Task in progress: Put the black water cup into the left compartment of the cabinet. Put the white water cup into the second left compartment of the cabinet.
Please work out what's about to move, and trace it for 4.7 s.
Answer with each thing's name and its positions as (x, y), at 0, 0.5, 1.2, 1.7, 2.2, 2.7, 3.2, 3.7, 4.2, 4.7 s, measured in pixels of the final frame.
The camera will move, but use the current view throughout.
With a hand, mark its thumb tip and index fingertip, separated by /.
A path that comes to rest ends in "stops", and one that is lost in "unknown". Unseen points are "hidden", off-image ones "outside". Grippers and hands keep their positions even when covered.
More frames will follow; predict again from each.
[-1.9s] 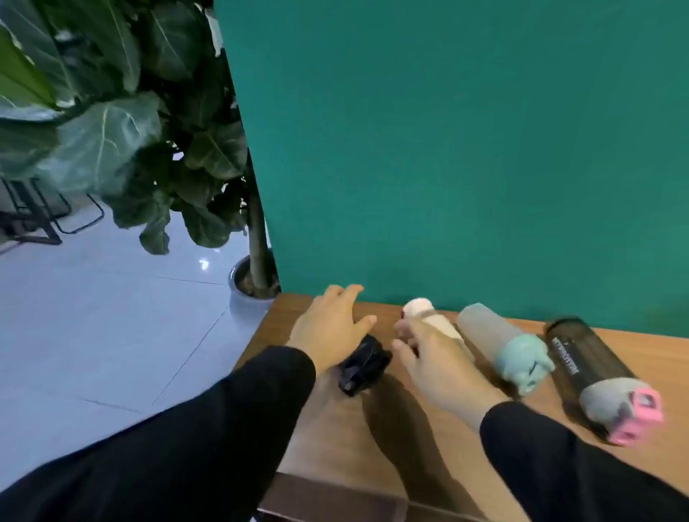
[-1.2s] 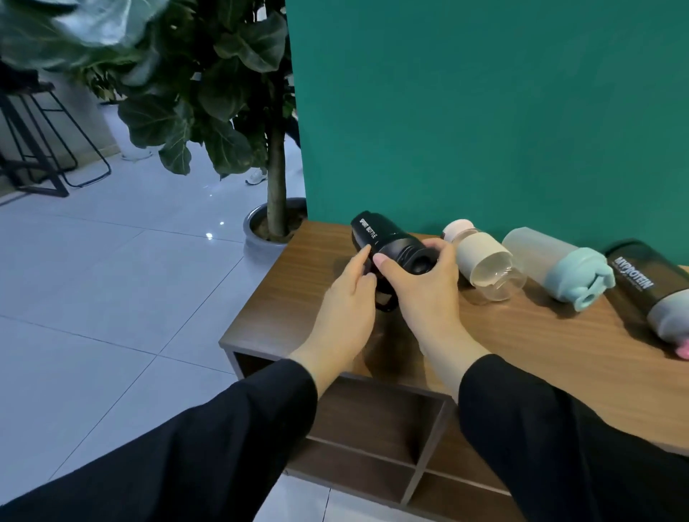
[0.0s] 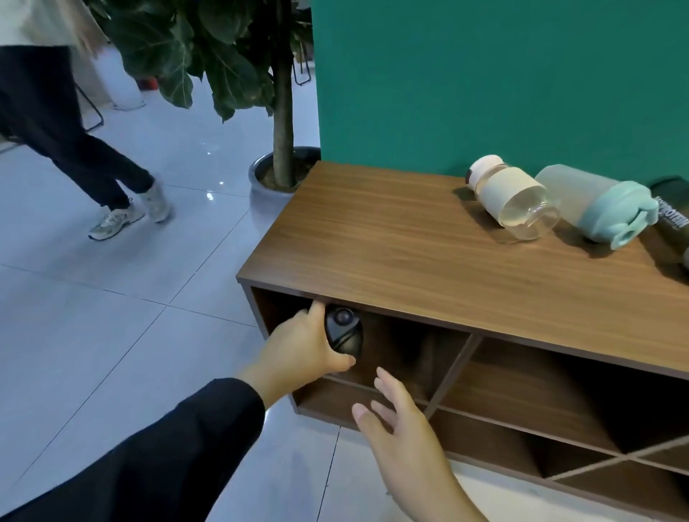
black shaker bottle: (341, 334) (328, 339) stops
clear bottle with white lid and cream sleeve: (511, 197) (511, 197) (511, 197) (509, 191) (497, 230) (415, 402) (408, 380) (398, 358) (410, 349) (411, 347)
left hand: (357, 361)/(332, 306) (341, 342)/(321, 302) (342, 344)/(333, 336) (391, 373)/(393, 388) (391, 362)/(397, 373) (441, 421)/(411, 364) (440, 410)/(405, 351) (411, 376)/(391, 330) (417, 370)/(412, 327) (393, 350)/(381, 375)
right hand: (356, 397)/(378, 356) (373, 414)/(380, 385) (510, 217)/(536, 194) (501, 221)/(543, 194) (498, 288)/(543, 230) (400, 471)/(436, 387) (393, 417)/(420, 366) (434, 406)/(431, 387) (490, 391)/(480, 382) (639, 272)/(651, 256)

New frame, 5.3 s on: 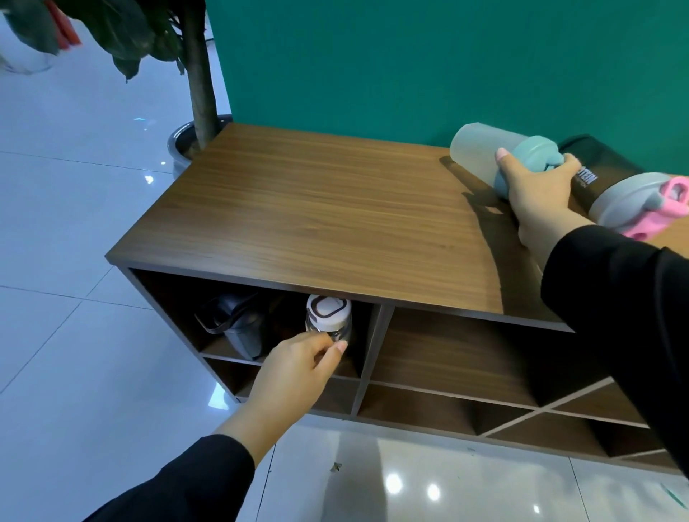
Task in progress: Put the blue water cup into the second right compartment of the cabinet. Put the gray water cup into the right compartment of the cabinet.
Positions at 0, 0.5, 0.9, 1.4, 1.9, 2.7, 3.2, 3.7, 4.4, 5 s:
frosted shaker with blue lid: (506, 158) (521, 216) (487, 442) (440, 362) (419, 340) stops
dark shaker with gray and pink lid: (618, 187) (618, 187) (618, 187) (618, 187) (618, 187) (618, 187) (618, 187) (611, 179) (487, 419) (528, 380)
left hand: (343, 343)/(330, 370) (345, 331)/(338, 362) (470, 480)/(450, 368) (441, 425)/(414, 354) (417, 396)/(400, 339) (423, 374)/(429, 365) (405, 388)/(419, 373) (403, 375)/(411, 361) (398, 361)/(421, 377) (445, 419)/(435, 421)
right hand: (502, 145)/(556, 153) (513, 262)/(616, 189) outside/(537, 386) (418, 376)/(467, 327) (400, 356)/(437, 314) (455, 359)/(462, 334) (655, 224)/outside (600, 195)/(674, 183) outside/(625, 391) (515, 393)/(563, 352)

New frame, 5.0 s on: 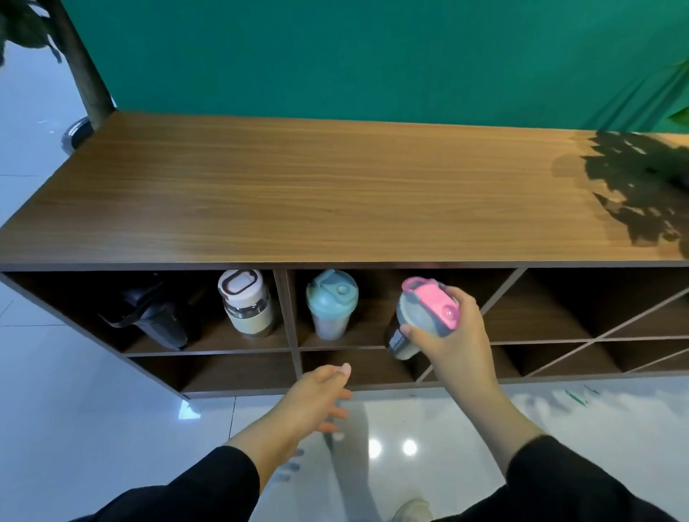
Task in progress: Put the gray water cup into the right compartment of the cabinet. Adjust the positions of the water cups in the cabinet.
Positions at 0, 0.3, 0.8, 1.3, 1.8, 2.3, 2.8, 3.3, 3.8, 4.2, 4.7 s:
frosted shaker with blue lid: (332, 303) (332, 303) (332, 303) (332, 303) (332, 303) (333, 303) (344, 300) stops
dark shaker with gray and pink lid: (421, 317) (423, 299) (424, 300) (421, 296) (420, 295) (425, 300) stops
left hand: (349, 362)/(348, 368) (355, 362)/(358, 372) (381, 347)/(377, 324) (411, 306)/(400, 279) (403, 317)/(389, 290) (331, 346)/(314, 314) (338, 334)/(322, 299) (302, 368)/(310, 366) (237, 325)/(217, 298) (242, 325)/(229, 292) (236, 324)/(225, 294)
right hand: (402, 328)/(438, 287) (406, 291)/(446, 274) (398, 301)/(446, 280) (411, 303)/(440, 289) (418, 308)/(432, 314) (352, 321)/(357, 292) (356, 328)/(365, 296) (331, 357)/(322, 364) (247, 341)/(263, 304) (261, 334)/(280, 302) (256, 332)/(276, 299)

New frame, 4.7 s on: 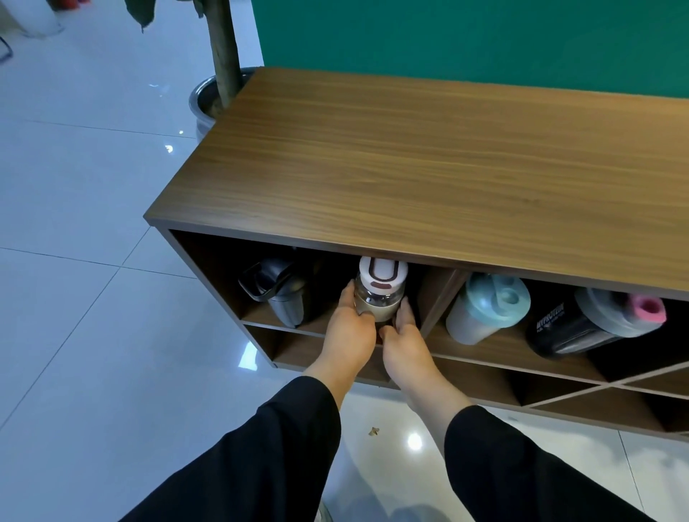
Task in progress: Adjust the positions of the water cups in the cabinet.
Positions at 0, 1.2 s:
left hand: (366, 316)/(352, 278) (265, 307)/(257, 278)
right hand: (384, 327)/(405, 293) (292, 305)/(311, 276)

